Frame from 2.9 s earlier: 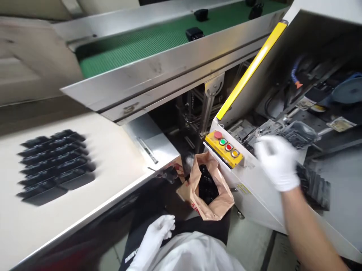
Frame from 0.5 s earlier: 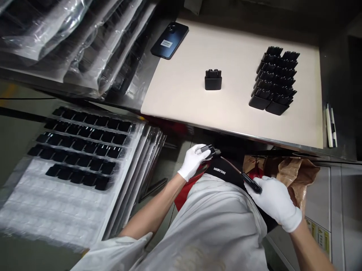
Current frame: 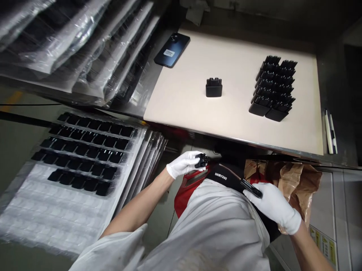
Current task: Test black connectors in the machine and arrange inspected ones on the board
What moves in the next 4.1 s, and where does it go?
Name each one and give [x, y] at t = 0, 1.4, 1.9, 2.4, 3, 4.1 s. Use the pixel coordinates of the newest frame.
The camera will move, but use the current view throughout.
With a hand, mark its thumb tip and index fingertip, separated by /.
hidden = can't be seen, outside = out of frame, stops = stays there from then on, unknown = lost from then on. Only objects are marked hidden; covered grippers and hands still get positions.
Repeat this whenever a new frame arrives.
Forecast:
black plastic connector: [214, 88] [214, 88] [214, 88] [214, 88] [199, 149] [185, 167]
black-handled hand file: [249, 187] hidden hidden [239, 167] [264, 182] [231, 175]

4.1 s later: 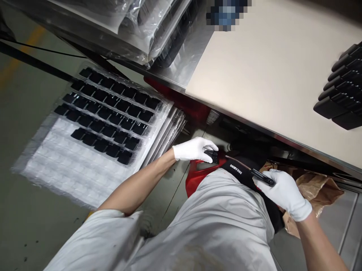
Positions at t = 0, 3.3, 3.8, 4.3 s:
black-handled hand file: [259, 175] [335, 185] hidden hidden
left hand: [212, 161]/[218, 150] [293, 128]/[291, 125] [318, 100]/[305, 94] outside
right hand: [255, 179]/[264, 187] [327, 184]/[335, 180] [334, 219]/[317, 207] outside

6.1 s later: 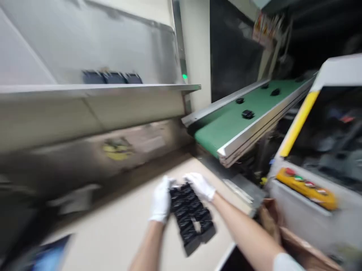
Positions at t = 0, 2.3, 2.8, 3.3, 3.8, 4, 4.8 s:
batch of black connectors: [191, 216] [182, 205] stops
black plastic connector: [248, 114] hidden hidden [318, 228] outside outside outside
black plastic connector: [240, 100] [240, 100] [239, 103] [270, 199] outside outside outside

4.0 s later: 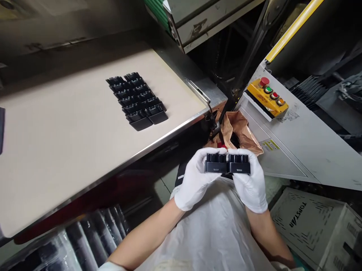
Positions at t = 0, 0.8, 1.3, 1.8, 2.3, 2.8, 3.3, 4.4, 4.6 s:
black plastic connector: [239, 164] [241, 147] [238, 145] [237, 145] [232, 148] [242, 154] [241, 158] [232, 157] [232, 156]
black plastic connector: [216, 163] [218, 139] [219, 135] [224, 142] [220, 144] [216, 148] [218, 151] [215, 154] [214, 154]
left hand: [226, 172]/[216, 152] [227, 145]/[219, 130] [225, 143]/[219, 127] [227, 147]/[233, 125] [224, 155]/[228, 131] [228, 158]/[224, 132] [231, 162]/[221, 139] [217, 154]/[220, 144] [216, 154]/[219, 144]
right hand: [231, 168]/[236, 153] [232, 146]/[237, 133] [231, 144]/[236, 129] [234, 144]/[234, 121] [229, 151]/[234, 128] [231, 153]/[243, 132] [230, 159]/[242, 134] [231, 152]/[226, 136] [231, 152]/[226, 137]

